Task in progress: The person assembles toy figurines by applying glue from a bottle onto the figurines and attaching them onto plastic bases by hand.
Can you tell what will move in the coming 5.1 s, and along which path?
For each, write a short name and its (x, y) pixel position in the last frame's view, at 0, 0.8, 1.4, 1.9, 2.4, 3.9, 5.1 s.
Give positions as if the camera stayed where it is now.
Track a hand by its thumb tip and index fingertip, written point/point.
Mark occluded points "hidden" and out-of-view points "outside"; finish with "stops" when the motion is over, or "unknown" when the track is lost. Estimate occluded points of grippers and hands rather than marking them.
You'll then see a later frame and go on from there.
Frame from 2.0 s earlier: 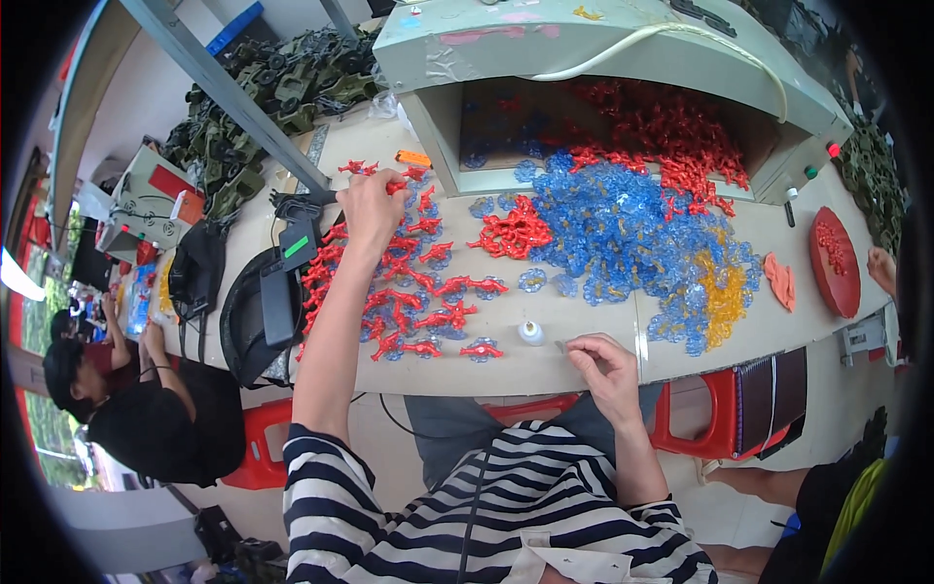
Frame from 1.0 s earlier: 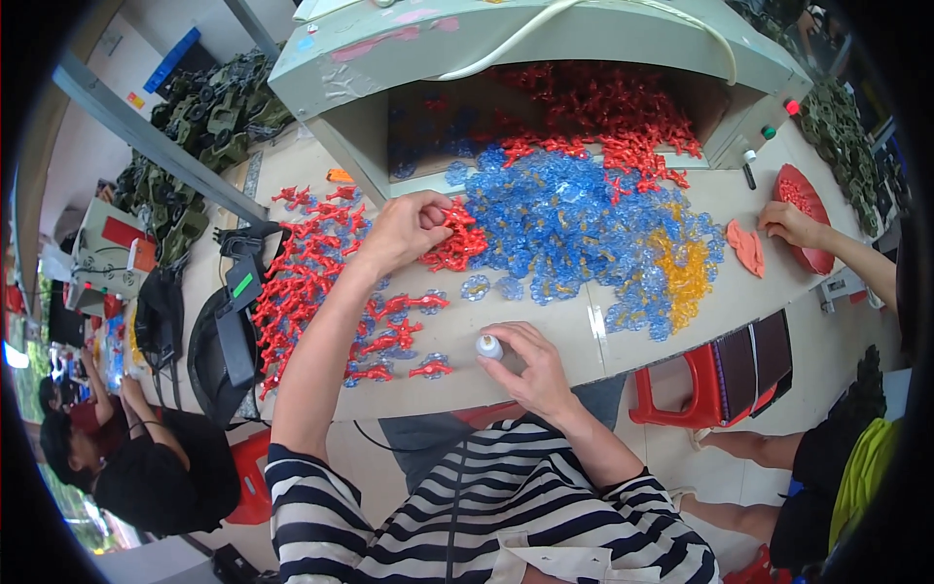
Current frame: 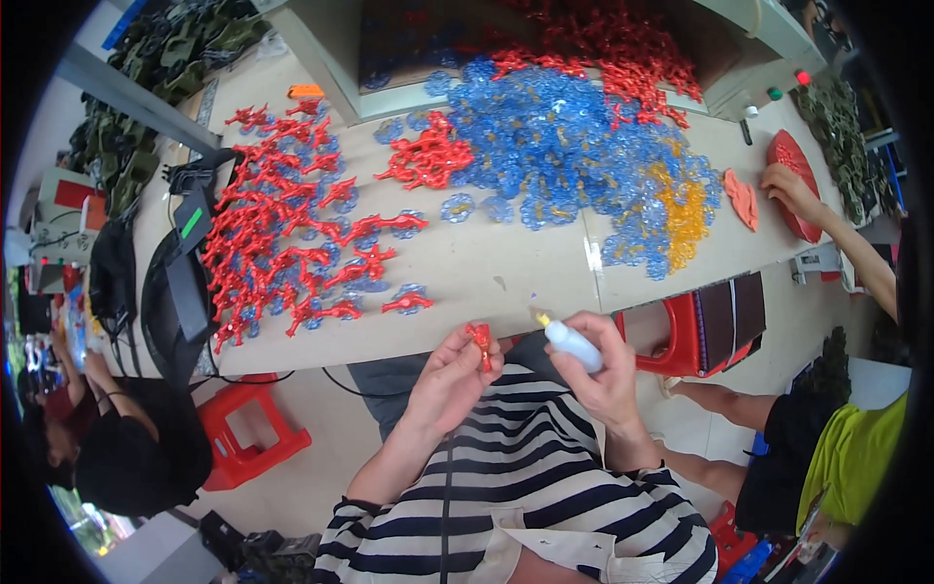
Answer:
white glue bottle with yellow nozzle: (574, 345) (555, 360) (564, 367) (585, 345) (479, 278) stops
red toy figurine: (480, 343) (475, 346) (479, 346) (483, 352) (465, 358) (496, 357) (488, 379)
clear blue plastic base: hidden hidden hidden hidden hidden (524, 358) (505, 395)
left hand: (471, 345)/(484, 327) (465, 346)/(480, 337) (470, 348)/(484, 335) (477, 357)/(491, 341) (455, 362)/(467, 348) (494, 364)/(492, 347) (493, 390)/(489, 378)
right hand: (553, 360)/(562, 321) (532, 371)/(543, 335) (541, 377)/(549, 341) (556, 360)/(564, 324) (483, 296)/(487, 261) (522, 381)/(527, 339) (510, 403)/(515, 380)

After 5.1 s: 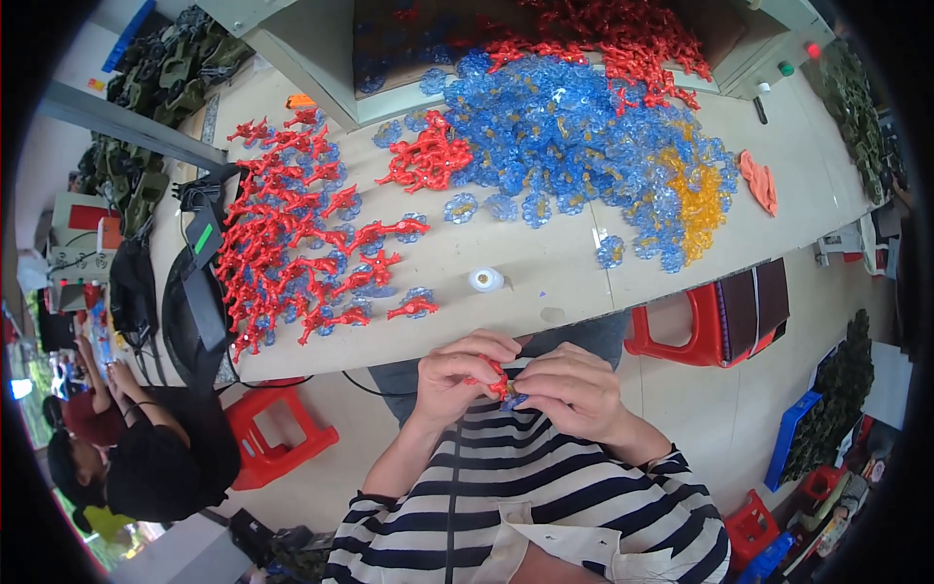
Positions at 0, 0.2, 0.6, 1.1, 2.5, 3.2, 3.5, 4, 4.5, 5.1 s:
white glue bottle with yellow nozzle: (486, 280) (486, 280) (486, 280) (486, 280) (486, 280) (553, 293) (567, 357) (543, 370) (551, 373) (563, 342)
red toy figurine: (496, 383) (497, 380) (497, 377) (498, 375) (373, 197) stops
clear blue plastic base: (514, 399) (511, 398) (509, 397) (518, 387) hidden hidden (376, 205) stops
red toy figurine: hidden hidden hidden hidden hidden (432, 213) (459, 353) (464, 352) stops
left hand: (504, 392)/(499, 380) (502, 386)/(497, 379) (496, 381)/(502, 381) (501, 373)/(506, 367) (381, 207)/(375, 189) (452, 228)/(443, 201) (457, 362)/(472, 333) (454, 358)/(469, 335) (454, 360)/(475, 324) (459, 365)/(472, 328)
right hand: (520, 405)/(524, 383) (519, 401)/(522, 383) (521, 395)/(523, 381) (520, 381)/(522, 367) (523, 303)/(530, 267) (533, 300)/(541, 273) (546, 370)/(552, 333) (527, 380)/(533, 341) (532, 383)/(539, 346) (543, 356)/(548, 318)

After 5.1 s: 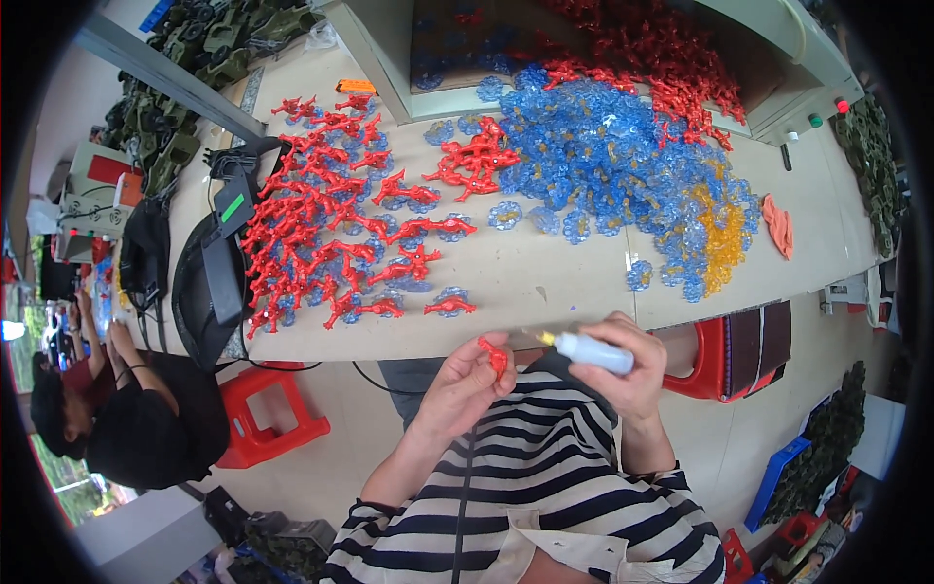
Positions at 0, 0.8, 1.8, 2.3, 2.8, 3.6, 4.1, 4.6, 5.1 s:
white glue bottle with yellow nozzle: (594, 353) (525, 282) stops
red toy figurine: (495, 358) (509, 362) (519, 363) (524, 368) (527, 376) (524, 391) (522, 394) (510, 396) (503, 393)
clear blue plastic base: (639, 274) (638, 274) (563, 363) (552, 369) (550, 386) (545, 404) (546, 402) (534, 404) (531, 398)
left hand: (486, 367)/(502, 332) (504, 371)/(519, 344) (525, 376)/(523, 353) (529, 376)/(515, 359) (532, 384)/(525, 367) (528, 397)/(526, 387) (524, 394)/(527, 388) (517, 396)/(516, 390) (503, 392)/(509, 383)
right hand: (569, 367)/(580, 331) (649, 284)/(658, 264) (553, 390)/(560, 342) (540, 395)/(553, 351) (547, 400)/(555, 371) (538, 411)/(549, 392) (538, 404)/(546, 387) (531, 405)/(535, 387) (526, 408)/(531, 379)

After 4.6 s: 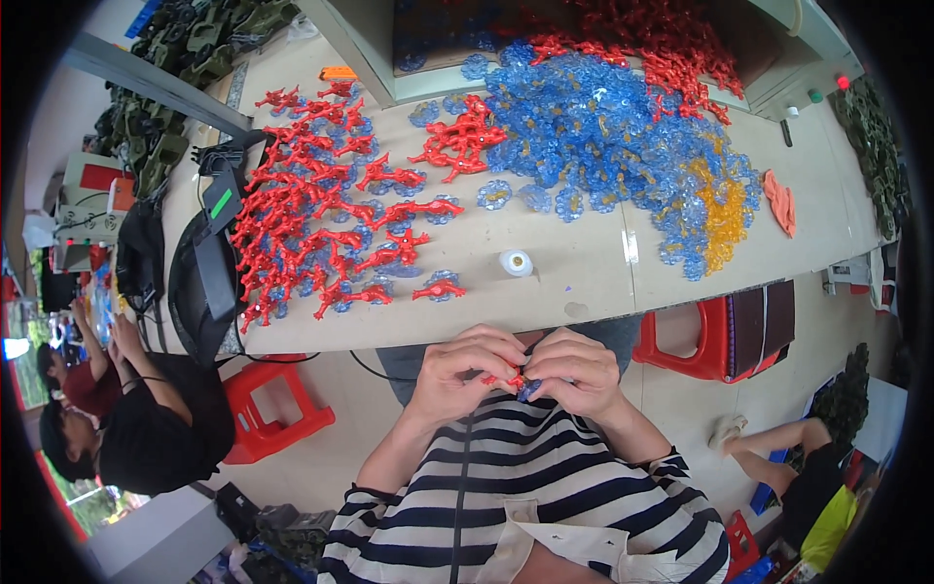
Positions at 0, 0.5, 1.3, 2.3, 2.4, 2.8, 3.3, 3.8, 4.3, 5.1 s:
white glue bottle with yellow nozzle: (515, 263) (515, 263) (517, 266) (556, 368) (551, 369) (562, 373) (567, 376) (517, 265) stops
red toy figurine: (505, 381) (497, 379) (440, 245) stops
clear blue plastic base: (528, 390) (524, 384) (443, 248) stops
red toy figurine: hidden hidden (455, 155) (472, 351) (474, 352) (478, 354) (486, 355) (482, 352) (495, 354) (522, 345)
clear blue plastic base: (569, 204) (569, 204) (569, 204) (569, 204) (569, 204) (569, 204) (569, 204) (569, 204) (573, 232) (551, 337)
left hand: (512, 381)/(510, 375) (497, 378)/(502, 369) (457, 165)/(445, 152) (464, 354)/(478, 342) (466, 355)/(478, 342) (475, 361)/(482, 347) (490, 368)/(490, 349) (490, 367)/(487, 344) (502, 368)/(502, 347) (524, 359)/(527, 333)
right hand: (527, 391)/(530, 372) (521, 394)/(525, 363) (515, 280)/(519, 249) (536, 379)/(545, 338) (533, 380)/(540, 341) (539, 381)/(547, 342) (549, 386)/(553, 350) (512, 280)/(512, 247) (587, 245)/(586, 221) (560, 355)/(553, 321)

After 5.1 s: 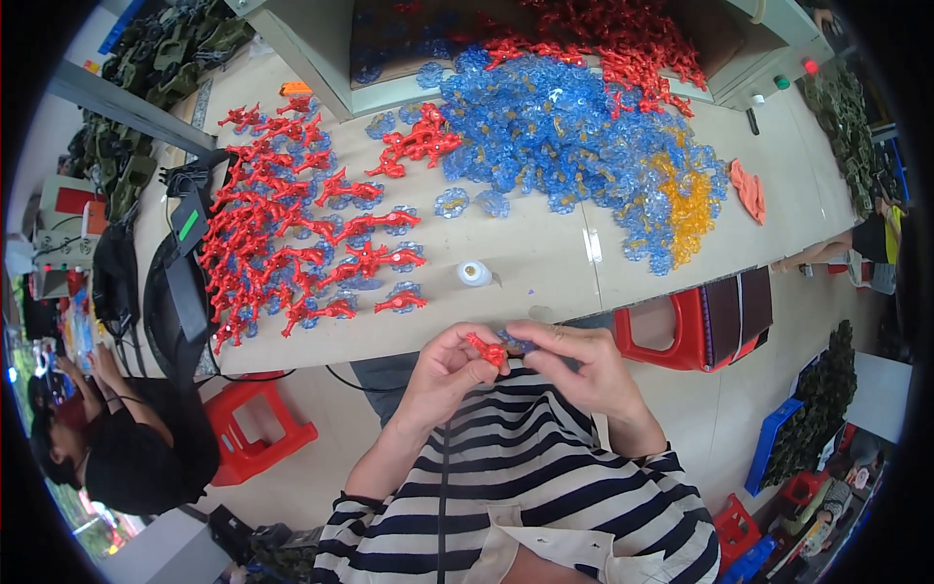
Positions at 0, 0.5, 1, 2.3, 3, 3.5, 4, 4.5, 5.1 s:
white glue bottle with yellow nozzle: (473, 273) (473, 273) (473, 273) (473, 273) (473, 273) (504, 278) (554, 295) (596, 259) (539, 256)
red toy figurine: (489, 352) (496, 370) (498, 377) (480, 394) (345, 307) (352, 308) (361, 310) stops
clear blue plastic base: (517, 343) (528, 375) (521, 382) (501, 406) (341, 300) (354, 306) (367, 312) stops
clear blue plastic base: (451, 203) (451, 203) (451, 203) (451, 203) (451, 203) (454, 204) (504, 310) (562, 256) (562, 256)
small heap of red figurines: (417, 143) (417, 143) (417, 143) (417, 143) (417, 143) (417, 143) (417, 143) (425, 138) (444, 139)
left hand: (492, 366)/(493, 340) (499, 376)/(500, 358) (497, 376)/(504, 364) (488, 398)/(488, 387) (381, 324)/(369, 312) (449, 210)/(442, 199) (477, 342)/(493, 324) (403, 160)/(405, 112) (429, 180)/(422, 96)
right hand: (528, 360)/(518, 327) (530, 379)/(519, 360) (523, 387)/(518, 365) (501, 402)/(502, 389) (492, 312)/(505, 268) (494, 292)/(503, 264) (536, 311)/(545, 275) (574, 260)/(590, 244) (508, 262)/(517, 232)

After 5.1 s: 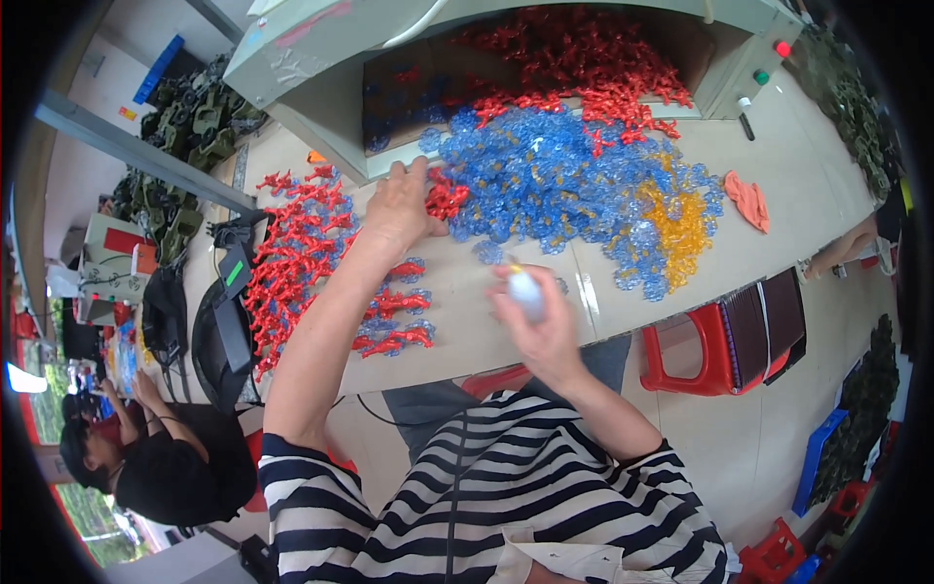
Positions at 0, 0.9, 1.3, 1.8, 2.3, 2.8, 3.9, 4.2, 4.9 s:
white glue bottle with yellow nozzle: (524, 292) (569, 205) (569, 229) (569, 208) (577, 253) (614, 182) (619, 261) (618, 264) (629, 281)
small heap of red figurines: (445, 196) (517, 188) (504, 196) stops
clear blue plastic base: hidden (390, 187) (391, 190) hidden hidden hidden (545, 334) (572, 319) (571, 321)
left hand: (438, 232)/(426, 158) (521, 218)/(495, 134) (392, 194)/(384, 177) (514, 396)/(516, 396) (580, 326)/(581, 313) (579, 372)/(581, 376) (526, 335)/(528, 320) (551, 329)/(552, 311) (565, 324)/(558, 304)
right hand: (501, 300)/(509, 273) (553, 219)/(534, 199) (560, 249)/(538, 233) (557, 231)/(538, 213) (565, 282)/(551, 261) (591, 200)/(581, 180) (607, 291)/(591, 265) (612, 298)/(588, 272) (619, 292)/(611, 267)

